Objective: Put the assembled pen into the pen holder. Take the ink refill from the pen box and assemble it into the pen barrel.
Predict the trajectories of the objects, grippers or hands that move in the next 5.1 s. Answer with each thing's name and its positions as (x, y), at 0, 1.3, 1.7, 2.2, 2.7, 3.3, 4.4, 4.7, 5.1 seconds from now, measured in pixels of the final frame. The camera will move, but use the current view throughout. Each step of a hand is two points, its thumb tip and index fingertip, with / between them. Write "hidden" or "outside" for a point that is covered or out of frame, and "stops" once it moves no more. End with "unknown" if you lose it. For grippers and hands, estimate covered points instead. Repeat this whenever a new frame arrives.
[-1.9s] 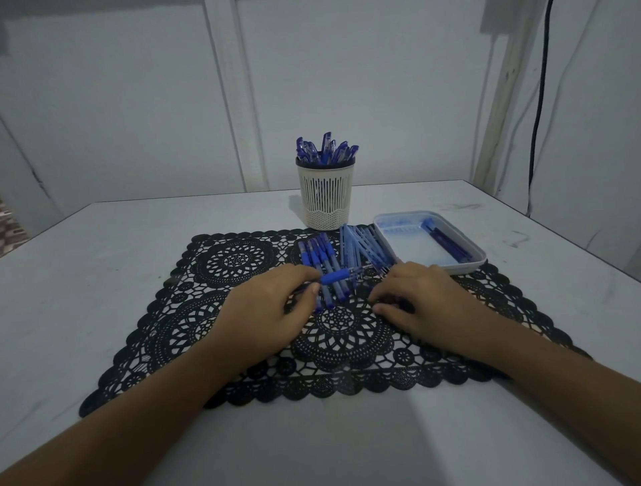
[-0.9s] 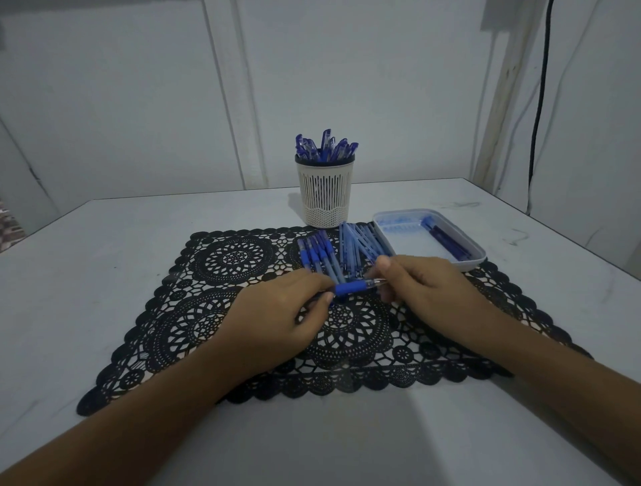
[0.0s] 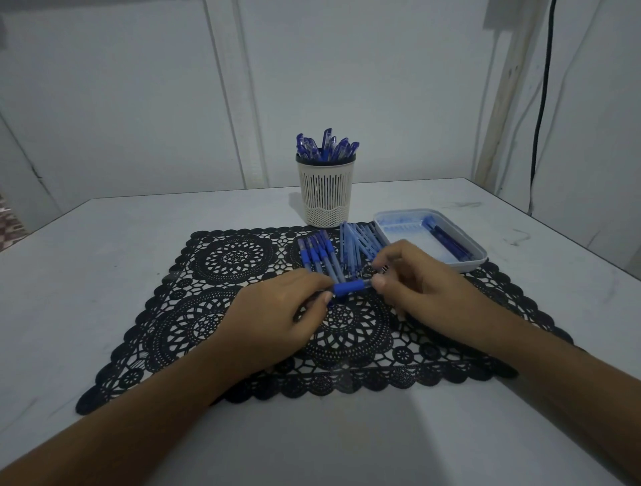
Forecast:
blue grip pen: (342, 290) (331, 281) (341, 290) (341, 280) (287, 94) (321, 136) hidden hidden hidden
blue grip pen: (306, 260) (306, 260) (306, 260) (306, 260) (306, 260) (306, 260) (304, 273) (296, 250) (359, 262)
clear blue pen cap: hidden (386, 266) (375, 279) (365, 271) (279, 58) hidden hidden hidden hidden
clear blue pen cap: (301, 245) (301, 245) (301, 245) (301, 245) (301, 245) (301, 245) (303, 242) (304, 241) (375, 263)
silver pen tip cone: (373, 284) (362, 273) hidden hidden hidden hidden hidden hidden hidden
left hand: (328, 293)/(336, 288) (318, 286)/(324, 280) (333, 290)/(341, 288) (348, 287)/(348, 272) (296, 97)/(293, 91) (320, 126)/(318, 128) (311, 256)/(303, 257) (285, 254)/(285, 247) (337, 267)/(352, 262)
right hand: (371, 275)/(370, 279) (381, 272)/(373, 263) (368, 286)/(356, 273) (366, 277)/(354, 262) (367, 291)/(354, 262) (370, 292)/(353, 264) (368, 294)/(354, 269) (370, 292)/(356, 270) (373, 276)/(371, 238)

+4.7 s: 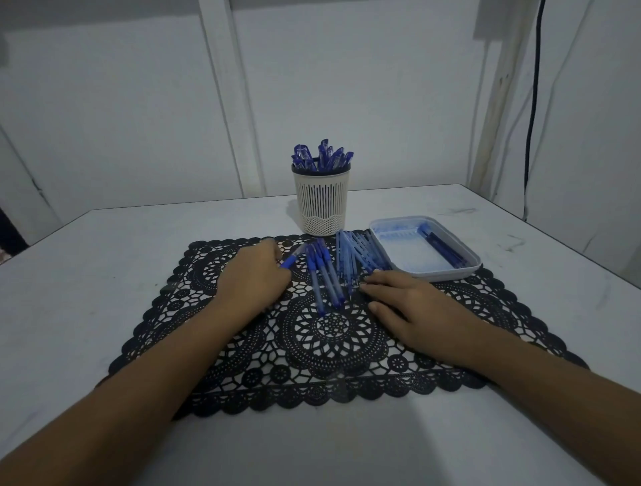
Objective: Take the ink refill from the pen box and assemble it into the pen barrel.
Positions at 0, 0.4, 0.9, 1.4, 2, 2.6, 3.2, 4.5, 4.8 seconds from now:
blue grip pen: (286, 264) (337, 281) (355, 309) (322, 283) (347, 287) (348, 291) (347, 293) (323, 286) (332, 298)
clear blue pen cap: (299, 251) (368, 272) (378, 277) (387, 281) (385, 307) stops
silver pen tip cone: hidden hidden hidden (355, 274) (375, 280) (377, 282) (379, 284) hidden (387, 290)
empty translucent refill: hidden hidden hidden hidden hidden hidden hidden (366, 272) (366, 291)
left hand: (281, 264)/(281, 256) (331, 276)/(346, 271) (349, 300)/(345, 314) (317, 276)/(318, 280) (334, 284)/(341, 289) (336, 282)/(341, 307) (335, 286)/(336, 302) (318, 278)/(319, 294) (325, 288)/(326, 303)
right hand: (364, 300)/(351, 279) (366, 285)/(364, 247) (366, 315)/(376, 317) (390, 278)/(379, 274) (381, 261)/(382, 290) (376, 276)/(377, 280) (370, 289)/(370, 282) (389, 264)/(380, 261) (375, 295)/(374, 293)

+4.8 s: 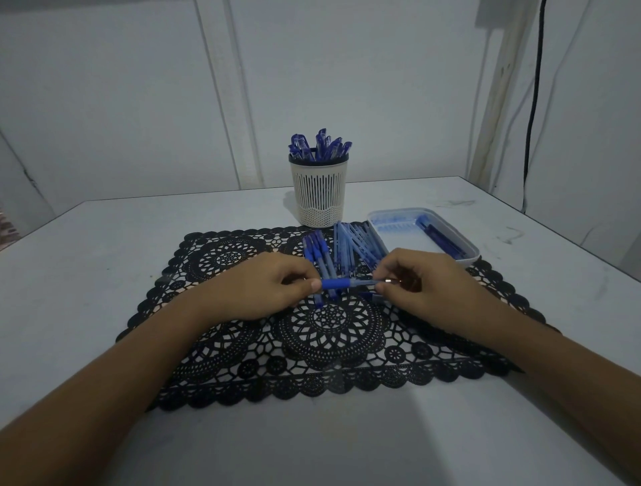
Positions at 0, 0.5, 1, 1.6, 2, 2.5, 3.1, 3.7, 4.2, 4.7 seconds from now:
blue grip pen: (330, 284) (330, 290) (336, 281) (317, 274) (294, 271) (296, 273) (289, 268) (289, 244) (294, 242) (300, 251)
silver pen tip cone: (386, 282) (378, 291) (379, 272) (370, 269) (368, 302) hidden hidden hidden hidden hidden
empty translucent refill: (365, 283) hidden hidden hidden (339, 269) (341, 269) (356, 252) (360, 239) (353, 243) hidden
left hand: (323, 280)/(323, 294) (322, 284)/(325, 297) (355, 286)/(350, 281) (347, 267)/(348, 272) (325, 267)/(325, 276) (327, 268)/(326, 276) (306, 265)/(314, 270) (304, 237)/(313, 231) (303, 242)/(313, 241) (308, 252)/(317, 244)
right hand: (373, 286)/(372, 284) (377, 288)/(359, 285) (362, 282)/(368, 275) (368, 275)/(365, 267) (371, 303)/(355, 297) (360, 290)/(354, 278) (403, 236)/(400, 242) (380, 254)/(386, 246) (408, 220)/(407, 224) (426, 242)/(440, 245)

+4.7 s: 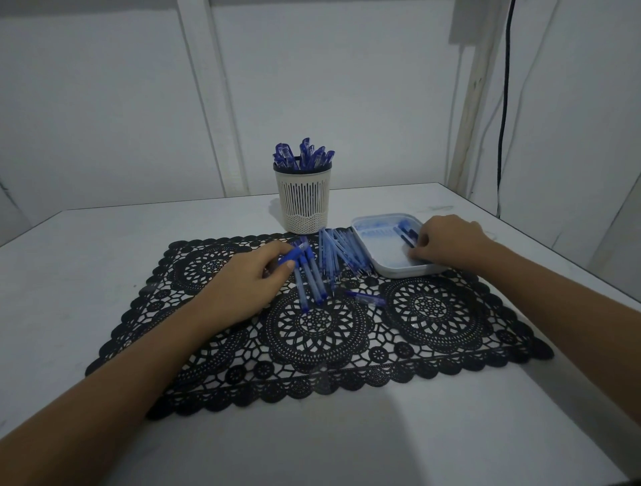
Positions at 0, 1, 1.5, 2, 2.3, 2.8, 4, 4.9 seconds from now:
blue grip pen: (285, 258) (283, 259) (284, 259) (285, 258) (291, 271) (305, 273) (305, 270) (318, 278)
silver pen tip cone: hidden hidden hidden hidden hidden hidden (348, 261) (350, 274)
dark blue ink refill: (409, 238) (358, 254) (357, 259) (355, 255) (345, 265) (338, 268) (330, 266) hidden
left hand: (294, 258)/(302, 251) (291, 255)/(297, 248) (291, 257)/(300, 252) (291, 257)/(299, 252) (298, 272)/(305, 263) (313, 273)/(322, 265) (310, 272)/(321, 267) (327, 279)/(338, 273)
right hand: (407, 247)/(421, 249) (376, 256)/(363, 249) (373, 262)/(359, 255) (376, 258)/(360, 251) (376, 263)/(362, 260) (354, 256)/(349, 255) (348, 262)/(341, 255) (343, 277)/(343, 274)

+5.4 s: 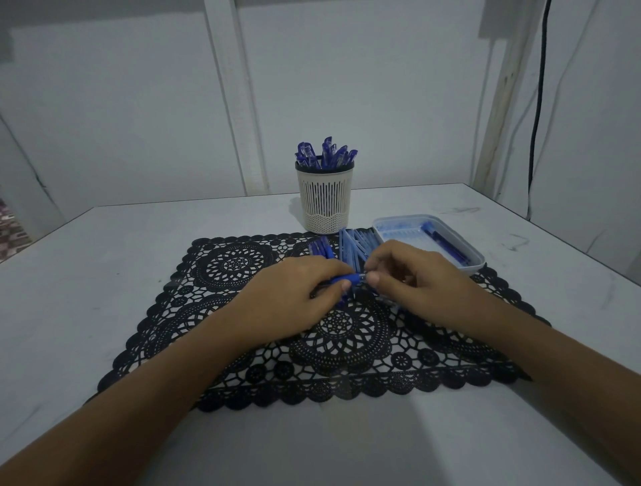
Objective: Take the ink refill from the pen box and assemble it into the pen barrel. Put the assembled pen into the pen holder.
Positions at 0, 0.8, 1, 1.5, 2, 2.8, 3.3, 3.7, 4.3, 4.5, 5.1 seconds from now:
blue grip pen: (340, 280) (327, 272) (326, 273) (332, 278) (342, 288) (301, 82) (320, 149) hidden hidden hidden hidden
blue grip pen: (314, 248) (314, 248) (314, 248) (314, 248) (314, 248) (314, 248) (314, 248) (314, 248) (312, 287) (309, 288) (344, 271)
clear blue pen cap: hidden (385, 294) (379, 286) (371, 274) (365, 285) (285, 40) hidden hidden hidden hidden hidden
clear blue pen cap: hidden hidden hidden hidden (313, 247) (313, 247) (313, 247) (313, 247) (336, 253) (344, 256) (372, 263)
silver pen tip cone: (368, 278) (358, 268) (358, 269) hidden hidden hidden hidden hidden hidden hidden hidden
left hand: (348, 281)/(357, 275) (333, 276)/(341, 270) (336, 272)/(341, 271) (341, 278)/(346, 275) (352, 293)/(355, 296) (297, 71)/(295, 62) (320, 137)/(320, 135) (309, 177)/(311, 179) (315, 264)/(318, 261) (316, 267)/(311, 270) (334, 273)/(345, 263)
right hand: (365, 272)/(366, 279) (375, 295)/(386, 288) (378, 290)/(383, 286) (368, 279)/(364, 278) (359, 289)/(351, 283) (354, 287)/(342, 259) (354, 291)/(341, 259) (355, 291)/(343, 263) (361, 291)/(355, 286) (361, 290)/(355, 285) (368, 273)/(363, 239)

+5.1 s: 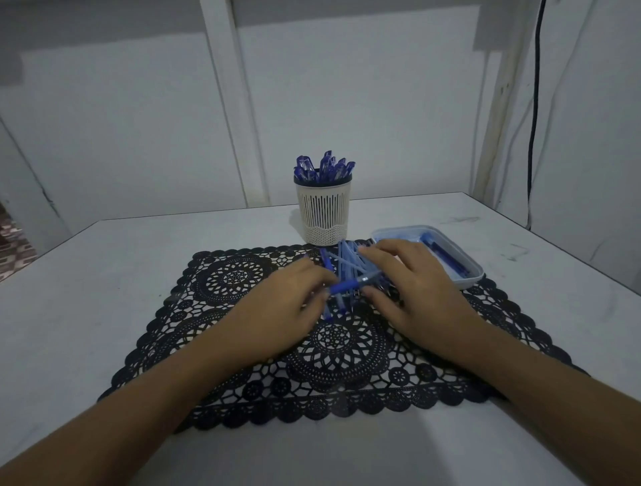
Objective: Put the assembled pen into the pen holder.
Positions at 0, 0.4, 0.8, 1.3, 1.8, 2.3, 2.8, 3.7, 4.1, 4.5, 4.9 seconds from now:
blue grip pen: (339, 288) (342, 307) (335, 303) (323, 300) (342, 309) (339, 307) (338, 307) (324, 292) (323, 294) (325, 295) (334, 304)
clear blue pen cap: (369, 278) (370, 287) (371, 297) (372, 306) hidden hidden hidden (366, 307) (366, 307) hidden hidden
silver pen tip cone: hidden hidden hidden (357, 291) (363, 301) (362, 301) (359, 300) (380, 292) (373, 323) hidden hidden
left hand: (330, 287)/(342, 277) (343, 314)/(348, 303) (333, 309)/(335, 302) (325, 307)/(328, 297) (335, 311)/(343, 303) (334, 310)/(343, 301) (336, 310)/(342, 301) (321, 294)/(328, 291) (322, 296)/(329, 288) (323, 298)/(330, 290) (331, 307)/(338, 301)
right hand: (365, 287)/(360, 253) (354, 311)/(354, 312) (351, 297)/(355, 290) (371, 287)/(358, 276) (357, 292)/(372, 307) (357, 296)/(362, 306) (353, 298)/(359, 300) (376, 295)/(365, 291) (364, 325)/(345, 311) (367, 318)/(351, 307) (357, 294)/(356, 295)

